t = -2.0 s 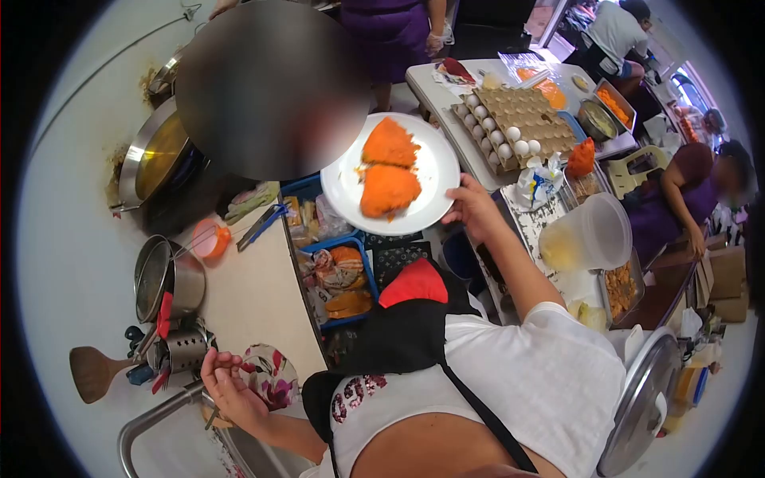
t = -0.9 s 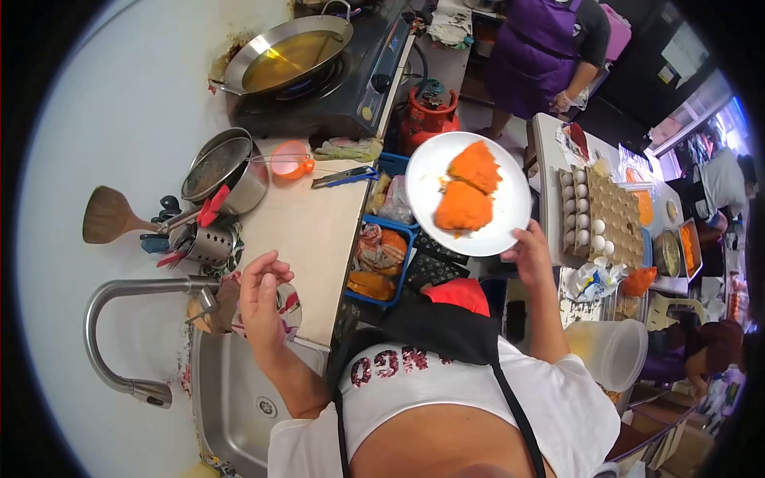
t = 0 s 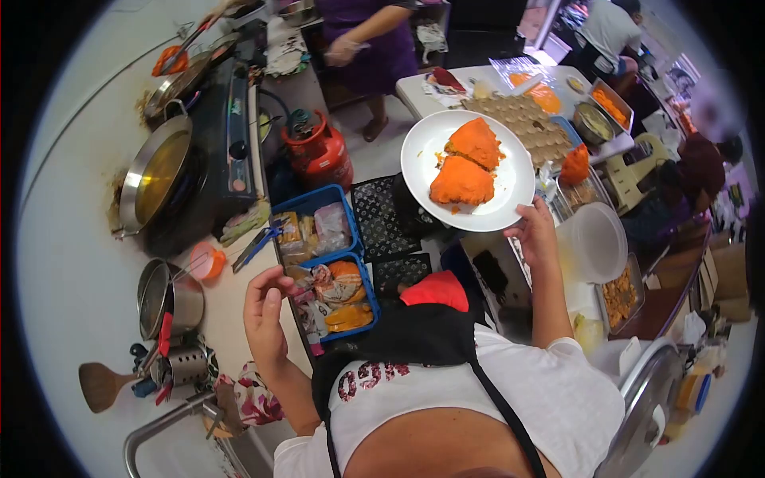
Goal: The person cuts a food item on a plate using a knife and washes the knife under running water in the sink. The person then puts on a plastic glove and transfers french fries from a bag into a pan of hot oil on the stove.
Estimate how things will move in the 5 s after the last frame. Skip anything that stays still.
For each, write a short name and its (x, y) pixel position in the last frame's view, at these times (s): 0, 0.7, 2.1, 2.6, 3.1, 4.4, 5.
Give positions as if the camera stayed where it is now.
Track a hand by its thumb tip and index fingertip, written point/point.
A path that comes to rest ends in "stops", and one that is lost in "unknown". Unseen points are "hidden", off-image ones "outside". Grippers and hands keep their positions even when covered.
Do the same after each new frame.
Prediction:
white plate with orange food: (467, 170) (606, 205) (608, 239) (608, 239) hidden hidden hidden
orange and white plastic bag of fries: (338, 284) (338, 284) (338, 284) (338, 284) (338, 284) (337, 278) (333, 251)
left hand: (275, 291)/(278, 270) (310, 236)/(318, 218) (437, 298)/(437, 296) (405, 302)/(400, 301) (377, 289)/(376, 291) (325, 291)/(323, 296) (341, 269)/(341, 265)
right hand: (521, 204)/(520, 195) (628, 264)/(626, 256) (463, 258)/(454, 249) (403, 296)/(399, 297) (394, 269)/(395, 266) (424, 282)/(424, 276) (373, 250)/(366, 224)

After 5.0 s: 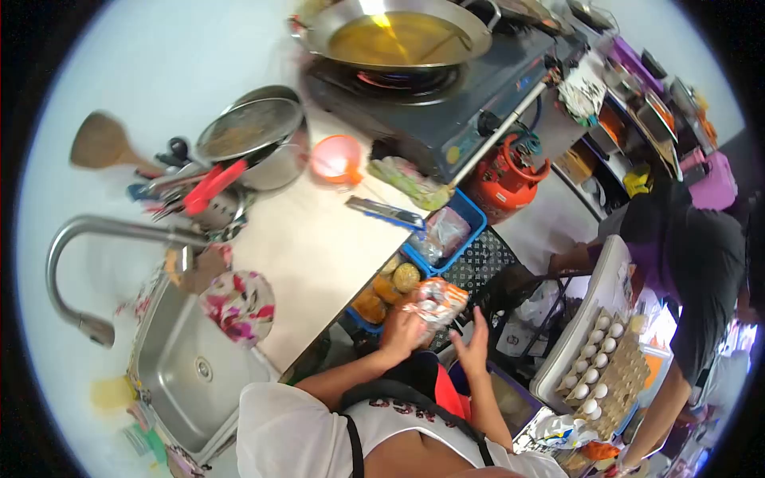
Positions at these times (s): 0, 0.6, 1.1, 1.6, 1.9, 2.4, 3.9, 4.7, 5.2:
orange and white plastic bag of fries: (435, 304) (266, 417) (207, 316) (208, 351) (206, 350) (227, 341) (219, 320) (173, 387) (173, 387)
left hand: (420, 318)/(423, 314) (312, 393)/(301, 365) (194, 300)/(200, 277) (265, 362)/(251, 318) (209, 333)/(184, 323) (192, 317)/(207, 309) (191, 311)/(187, 285) (194, 358)/(191, 345) (159, 359)/(161, 347)
right hand: (454, 334)/(477, 312) (393, 342)/(391, 331) (283, 281)/(288, 276) (264, 336)/(262, 309) (307, 278)/(295, 279) (287, 236)/(269, 247) (280, 366)/(278, 344) (243, 364)/(229, 313) (261, 289)/(260, 303)

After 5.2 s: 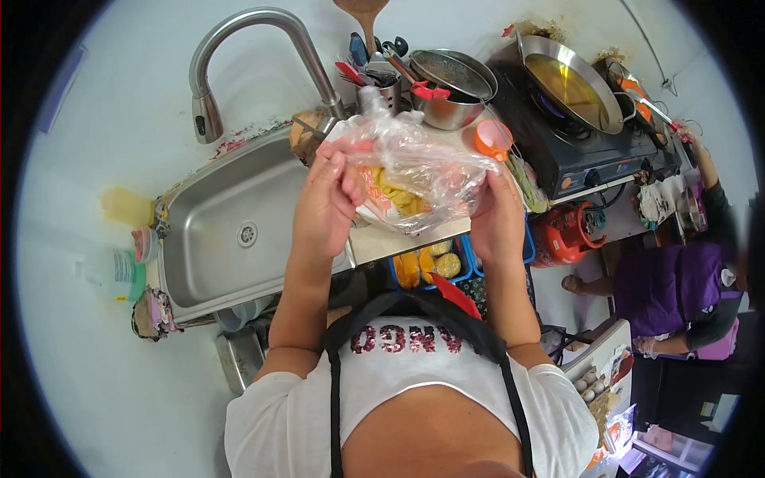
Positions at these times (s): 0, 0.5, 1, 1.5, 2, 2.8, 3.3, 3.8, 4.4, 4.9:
left hand: (331, 161)/(346, 153) (432, 221)/(437, 201) (437, 234)/(461, 210) (471, 262)/(502, 236) (484, 237)/(481, 214) (500, 261)/(493, 245) (497, 281)/(493, 275) (499, 286)/(492, 279) (531, 242)/(544, 219) (516, 223)/(522, 192)
right hand: (492, 168)/(483, 175) (458, 195)/(461, 194) (475, 268)/(483, 258) (444, 222)/(459, 177) (563, 182)/(492, 138) (567, 173)/(509, 122) (565, 161)/(514, 108) (603, 175)/(561, 108) (601, 199)/(554, 133) (585, 205)/(551, 142)

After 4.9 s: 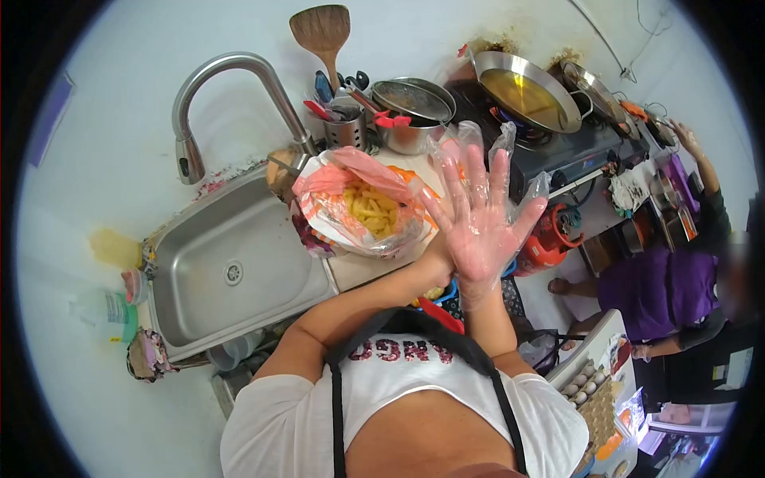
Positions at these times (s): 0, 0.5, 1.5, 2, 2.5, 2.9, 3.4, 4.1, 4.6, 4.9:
left hand: (481, 230)/(485, 202) (492, 238)/(488, 207) (488, 298)/(483, 290) (480, 246)/(487, 267) (479, 271)/(484, 277) (453, 249)/(463, 245) (374, 230)/(370, 214) (346, 217)/(321, 200) (342, 189)/(344, 175) (340, 191)/(342, 175)
right hand: (542, 201)/(500, 149) (573, 194)/(500, 119) (517, 154)/(478, 130) (540, 260)/(542, 230) (498, 269)/(476, 246) (456, 260)/(422, 242) (379, 180)/(363, 184) (375, 228)/(363, 200) (364, 225)/(340, 203) (369, 225)/(348, 205)

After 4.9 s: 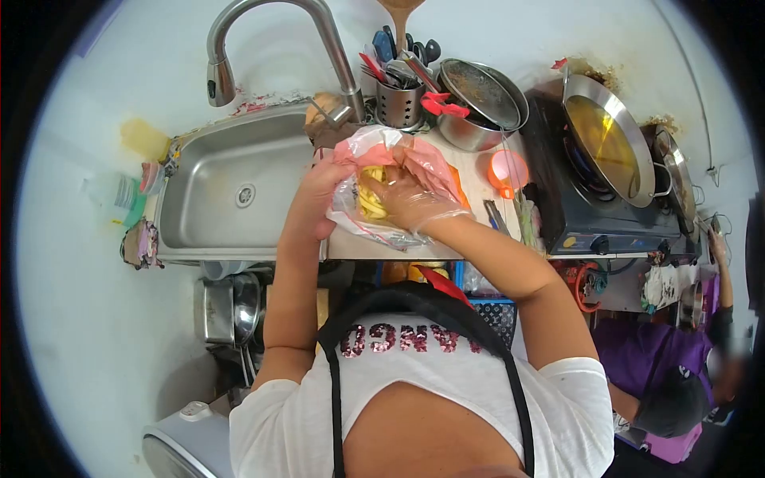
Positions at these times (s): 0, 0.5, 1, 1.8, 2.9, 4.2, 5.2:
handful of french fries: hidden hidden (379, 179) (402, 157) (634, 113) (596, 138) (603, 147)
left hand: (352, 165)/(364, 146) (348, 178)/(362, 159) (337, 181)/(357, 135) (340, 173)/(357, 136) (340, 179)/(354, 139) unknown
right hand: (379, 206)/(367, 178) (382, 205)/(373, 182) (390, 188)/(376, 163) (405, 158)/(395, 127) (619, 108)/(621, 107) (595, 127)/(603, 111) (630, 141)/(632, 139)

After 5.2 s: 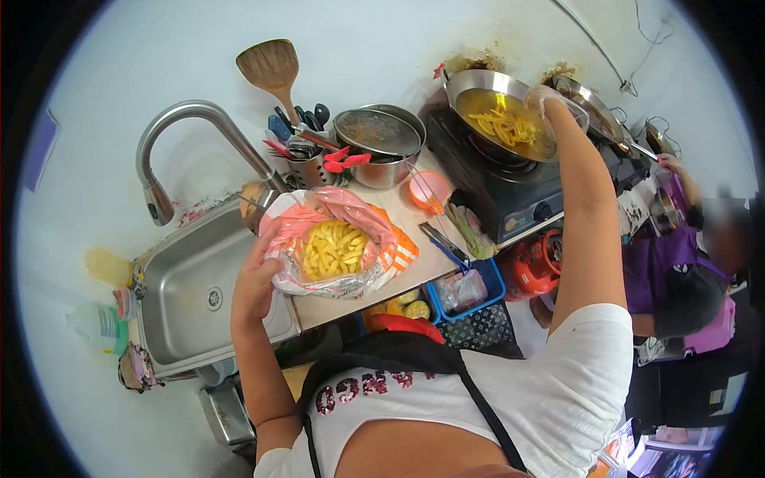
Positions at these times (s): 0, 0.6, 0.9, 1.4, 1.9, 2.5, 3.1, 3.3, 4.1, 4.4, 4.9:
orange and white plastic bag of fries: (336, 243) (332, 244) (326, 245) (328, 246) (326, 248) (323, 248) (317, 249) (315, 248) (319, 247) (321, 246) (326, 245)
handful of french fries: hidden hidden hidden hidden hidden hidden (315, 258) (315, 252) (318, 217) (319, 216) (319, 202)
right hand: (528, 106)/(530, 104) (420, 138)/(398, 142) (307, 257)/(311, 249) (311, 270)/(307, 243) (312, 272)/(311, 254) (315, 280)/(309, 256) (311, 262)/(311, 248) (317, 265)/(310, 243) (326, 238)/(312, 193) (325, 239)/(312, 195) (323, 224)/(314, 204)

